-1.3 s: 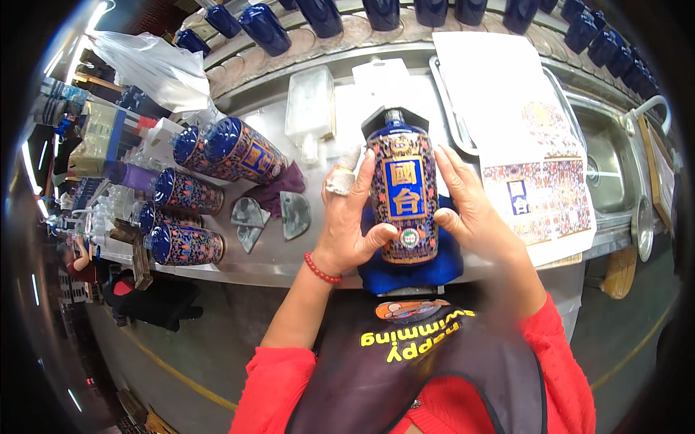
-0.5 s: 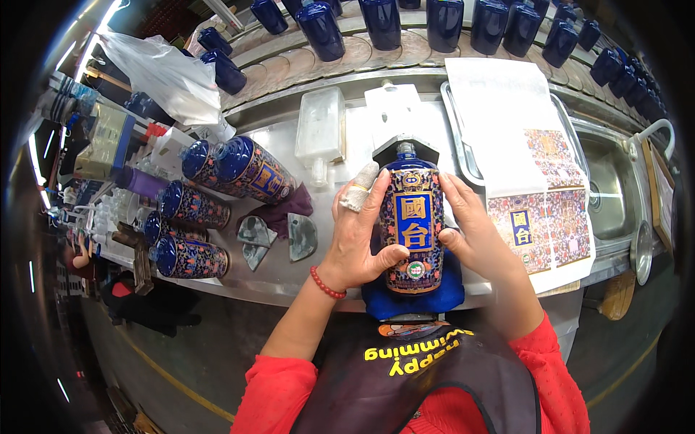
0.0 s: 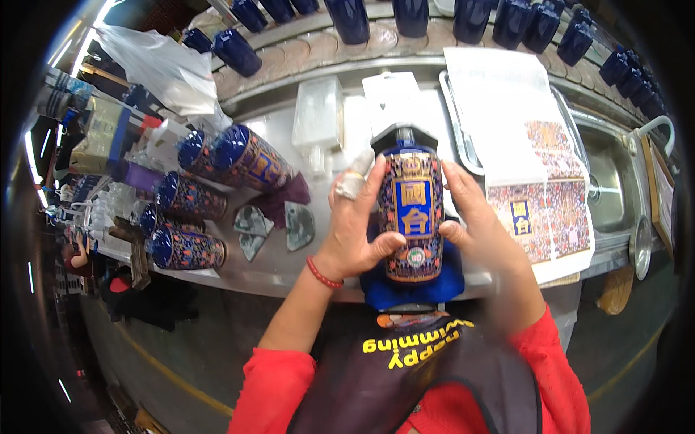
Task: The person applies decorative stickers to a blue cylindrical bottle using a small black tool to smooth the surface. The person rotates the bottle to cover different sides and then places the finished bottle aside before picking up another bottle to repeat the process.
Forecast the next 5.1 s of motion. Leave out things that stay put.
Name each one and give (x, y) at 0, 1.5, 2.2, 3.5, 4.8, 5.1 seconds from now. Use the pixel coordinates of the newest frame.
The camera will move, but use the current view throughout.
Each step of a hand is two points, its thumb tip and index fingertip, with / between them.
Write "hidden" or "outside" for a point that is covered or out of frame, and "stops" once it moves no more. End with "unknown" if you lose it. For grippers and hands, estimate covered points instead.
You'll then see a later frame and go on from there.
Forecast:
small black scraper: hidden hidden hidden (445, 279) (453, 243) (451, 241)
left hand: (407, 246)/(380, 161) (402, 268)/(391, 168) (403, 268)/(389, 170) (394, 258)/(369, 203) (409, 233)/(374, 160) (412, 222)/(376, 154)
right hand: (434, 232)/(441, 164) (441, 278)/(444, 168) (440, 277)/(444, 167) (437, 288)/(432, 275) (443, 230)/(447, 218) (442, 229)/(444, 219)

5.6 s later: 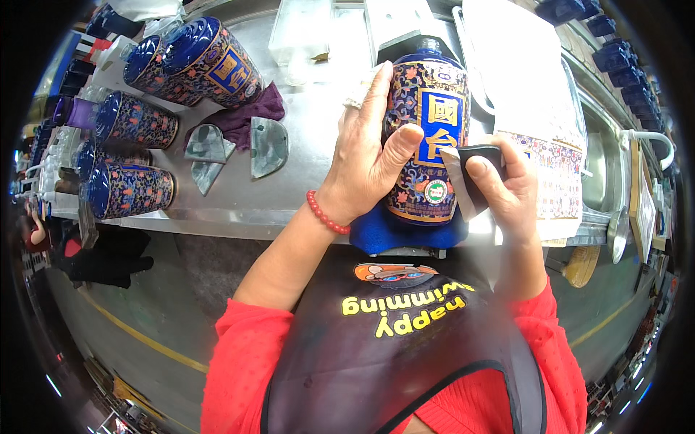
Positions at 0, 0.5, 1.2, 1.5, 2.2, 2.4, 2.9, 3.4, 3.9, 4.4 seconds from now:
blue bottle with floral decal: (427, 135) (428, 135) (428, 137) (429, 135) (425, 155) (428, 156) (426, 145) (428, 140) stops
small black scraper: (472, 178) (477, 176) (491, 179) (495, 181) (507, 176) (495, 167) hidden hidden hidden hidden
left hand: (424, 140)/(382, 69) (415, 175)/(371, 90) (416, 225)/(390, 128) (426, 231)/(378, 125) (447, 226)/(395, 112) (455, 215)/(405, 109) (432, 196)/(396, 115) (422, 198)/(380, 114) (422, 203)/(376, 112) (428, 139)/(382, 86)
right hand: (465, 162)/(467, 151) (473, 159)/(473, 149) (494, 159)/(488, 147) (501, 162)/(494, 148) (520, 166)/(513, 142) (495, 177)/(491, 147) (474, 195)/(448, 165) (465, 207)/(436, 190) (450, 216)/(439, 184) (441, 189)/(447, 134)

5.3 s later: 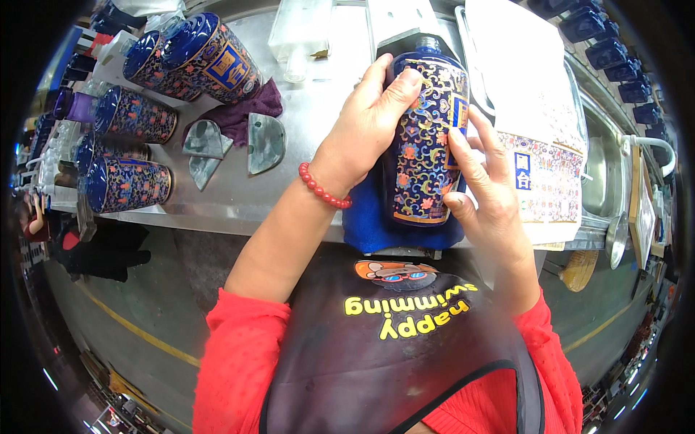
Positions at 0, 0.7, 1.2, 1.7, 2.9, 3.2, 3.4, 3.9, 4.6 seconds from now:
small black scraper: hidden hidden hidden (472, 179) (443, 208) (488, 194) (470, 227) (492, 182) hidden
left hand: (410, 68)/(413, 65) (403, 51)/(436, 65) (396, 73)/(421, 71) (432, 228)/(392, 102) (412, 238)/(357, 146) (404, 239)/(399, 191) (398, 234)/(408, 200) (423, 212)/(446, 170) (417, 217)/(407, 142)
right hand: (435, 193)/(444, 135) (436, 193)/(445, 134) (443, 187)/(448, 131) (435, 202)/(460, 128) (431, 204)/(431, 191) (447, 206)/(459, 189) (457, 220)/(464, 200) (501, 167)/(496, 145) (477, 141)/(463, 99)

